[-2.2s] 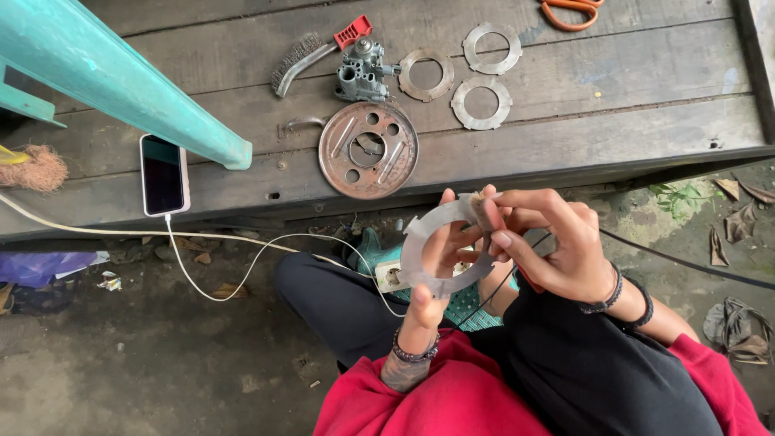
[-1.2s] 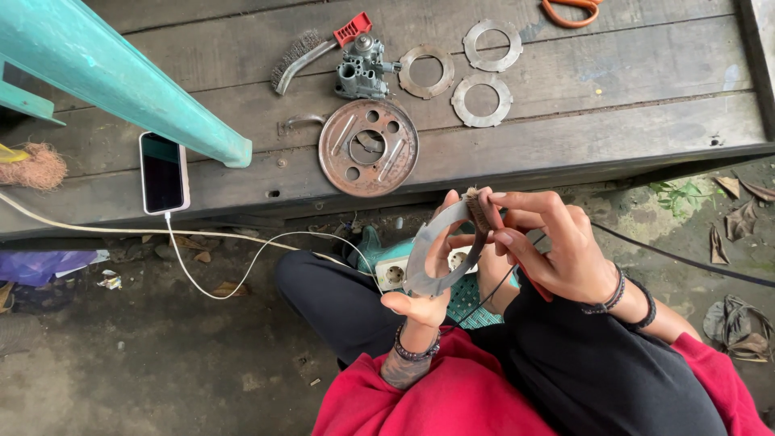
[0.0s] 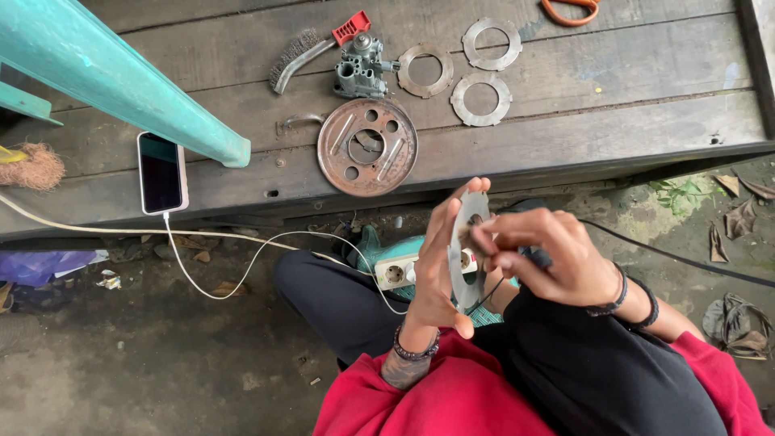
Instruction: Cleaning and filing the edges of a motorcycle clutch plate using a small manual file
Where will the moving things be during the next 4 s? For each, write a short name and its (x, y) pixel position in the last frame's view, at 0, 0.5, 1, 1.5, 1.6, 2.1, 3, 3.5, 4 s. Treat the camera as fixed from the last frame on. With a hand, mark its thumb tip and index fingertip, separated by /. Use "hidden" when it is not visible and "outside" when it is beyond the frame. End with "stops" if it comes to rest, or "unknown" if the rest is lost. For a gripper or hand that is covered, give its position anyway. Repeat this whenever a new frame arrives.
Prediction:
silver notched clutch plate: (469, 252) (442, 233) (458, 215) (460, 205) (455, 207) (446, 254) (470, 257) (470, 269) (470, 280)
pink-handled wire brush: (511, 248) (495, 258) (477, 262) (478, 254) (475, 256) (484, 285) (500, 213) (498, 216) (501, 221)
left hand: (469, 350)/(453, 203) (444, 321)/(405, 179) (194, 188)/(157, 179) (187, 189)/(145, 179) (233, 198)/(208, 182) (423, 326)/(451, 200) (470, 323)/(464, 201) (461, 326)/(485, 235) (448, 334)/(487, 244)
right hand: (494, 255)/(482, 222) (466, 292)/(454, 236) (453, 277)/(462, 260) (457, 269)/(463, 250) (452, 270)/(456, 251) (453, 304)/(451, 291) (483, 225)/(476, 213) (496, 246)/(473, 240) (507, 266)/(475, 262)

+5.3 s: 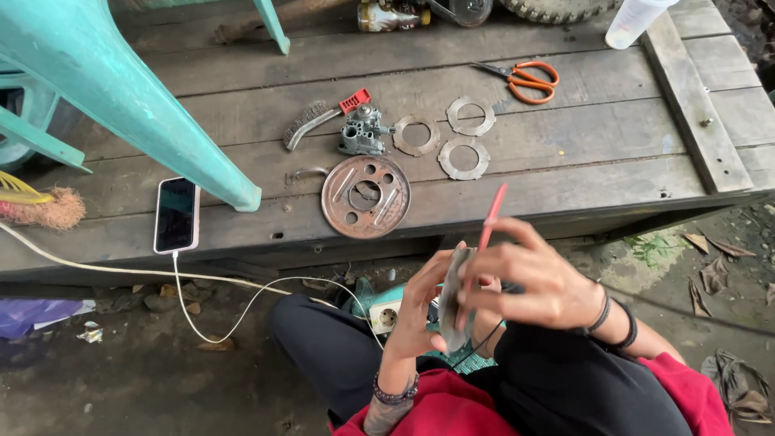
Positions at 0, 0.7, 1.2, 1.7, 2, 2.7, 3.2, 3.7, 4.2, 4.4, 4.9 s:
silver notched clutch plate: (457, 299) (460, 301) (458, 305) (457, 301) (467, 308) (472, 307) (455, 299) (469, 307) (458, 300) (472, 309) (469, 321)
pink-handled wire brush: (481, 252) (496, 224) (483, 260) (487, 266) (489, 266) (490, 263) (489, 269) (490, 265) (486, 269) (492, 264) (492, 253)
left hand: (444, 358)/(470, 258) (446, 356)/(474, 260) (446, 359)/(466, 263) (456, 358)/(450, 252) (468, 364)/(472, 269) (479, 363)/(467, 266) (468, 350)/(439, 254) (479, 360)/(455, 260) (470, 353)/(448, 258) (483, 368)/(464, 271) (466, 381)/(470, 273)
right hand: (487, 298)/(468, 294) (500, 276)/(473, 270) (486, 285)/(468, 275) (469, 282)/(464, 259) (473, 278)/(473, 250) (478, 272)/(470, 240) (473, 283)/(466, 258) (477, 277)/(474, 252) (473, 281)/(468, 260) (482, 279)/(480, 255) (494, 312)/(466, 305)

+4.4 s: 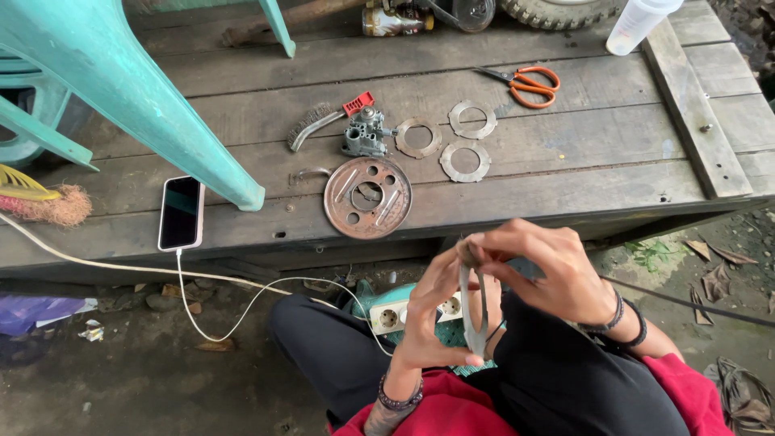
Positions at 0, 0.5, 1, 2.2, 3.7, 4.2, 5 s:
silver notched clutch plate: (473, 303) (470, 314) (469, 311) (461, 313) (463, 302) (468, 309) (458, 305)
pink-handled wire brush: (494, 259) (494, 248) (489, 246) (492, 238) (484, 267) stops
left hand: (483, 361)/(466, 265) (467, 373)/(472, 267) (458, 363)/(481, 279) (443, 374)/(463, 272) (463, 373)/(469, 260) (468, 377)/(463, 264) (458, 375)/(462, 264)
right hand: (484, 274)/(482, 250) (495, 306)/(468, 299) (488, 317)/(461, 309) (485, 310)/(458, 302) (470, 298)/(467, 303) (467, 280)/(466, 273) (461, 278)/(456, 268)

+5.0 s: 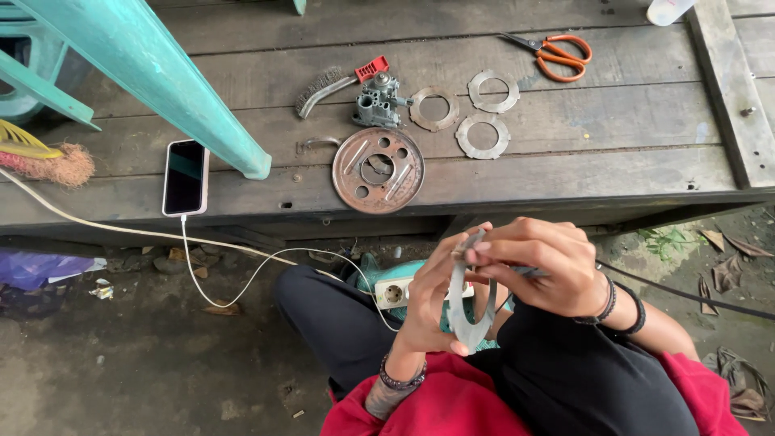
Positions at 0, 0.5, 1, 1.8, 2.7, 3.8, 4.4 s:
silver notched clutch plate: (472, 291) (429, 321) (423, 389) (435, 399) (457, 371) (451, 425) (451, 433)
pink-handled wire brush: (499, 257) (480, 281) outside outside (556, 433) outside outside
left hand: (468, 363)/(477, 248) (377, 381)/(411, 263) outside/(416, 303) outside/(423, 327) (429, 306)/(482, 301) outside/(437, 338) outside/(439, 348)
right hand: (478, 264)/(473, 253) (462, 284)/(464, 263) outside outside (537, 430)/(526, 401) outside/(513, 401) outside/(524, 408)

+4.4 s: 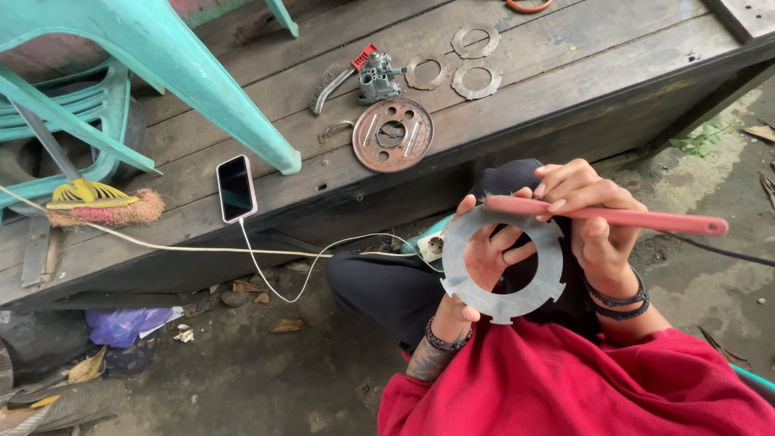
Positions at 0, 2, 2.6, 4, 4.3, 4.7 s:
silver notched clutch plate: (501, 259) (409, 300) (504, 268) (492, 256) (501, 260) (492, 262)
pink-handled wire brush: (603, 216) (732, 291) (596, 193) (591, 206) (582, 217) (579, 204)
left hand: (469, 318)/(472, 200) (385, 351)/(390, 209) (425, 259)/(482, 187) (446, 214)/(511, 197) (452, 215)/(517, 200) (446, 224)/(511, 211)
right hand: (597, 228)/(557, 212) outside/(684, 279) (631, 184)/(591, 188) (616, 214)/(575, 202) (605, 223)/(571, 215) (601, 215)/(570, 212)

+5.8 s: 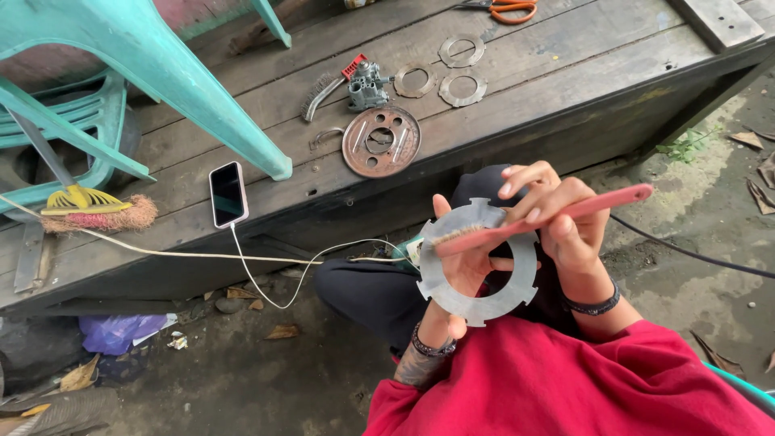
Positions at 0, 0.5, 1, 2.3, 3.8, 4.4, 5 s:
silver notched clutch plate: (477, 263) (479, 263) (478, 262) (479, 264) (481, 264) (490, 259) (498, 255)
pink-handled wire brush: (545, 218) (550, 201) (551, 195) (558, 206) (561, 195) (563, 192) (568, 203)
left hand: (427, 207)/(504, 200) (428, 217)/(503, 210) (435, 212)/(513, 200) (453, 250)/(453, 178) (443, 199)/(519, 204) (458, 297)/(521, 197) (480, 325)/(462, 182)
right hand: (571, 217)/(537, 215) (576, 199)/(543, 200) (577, 204)/(544, 200) (589, 196)/(553, 200) (587, 189)/(555, 195) (586, 199)/(574, 197) (592, 197)/(570, 195)

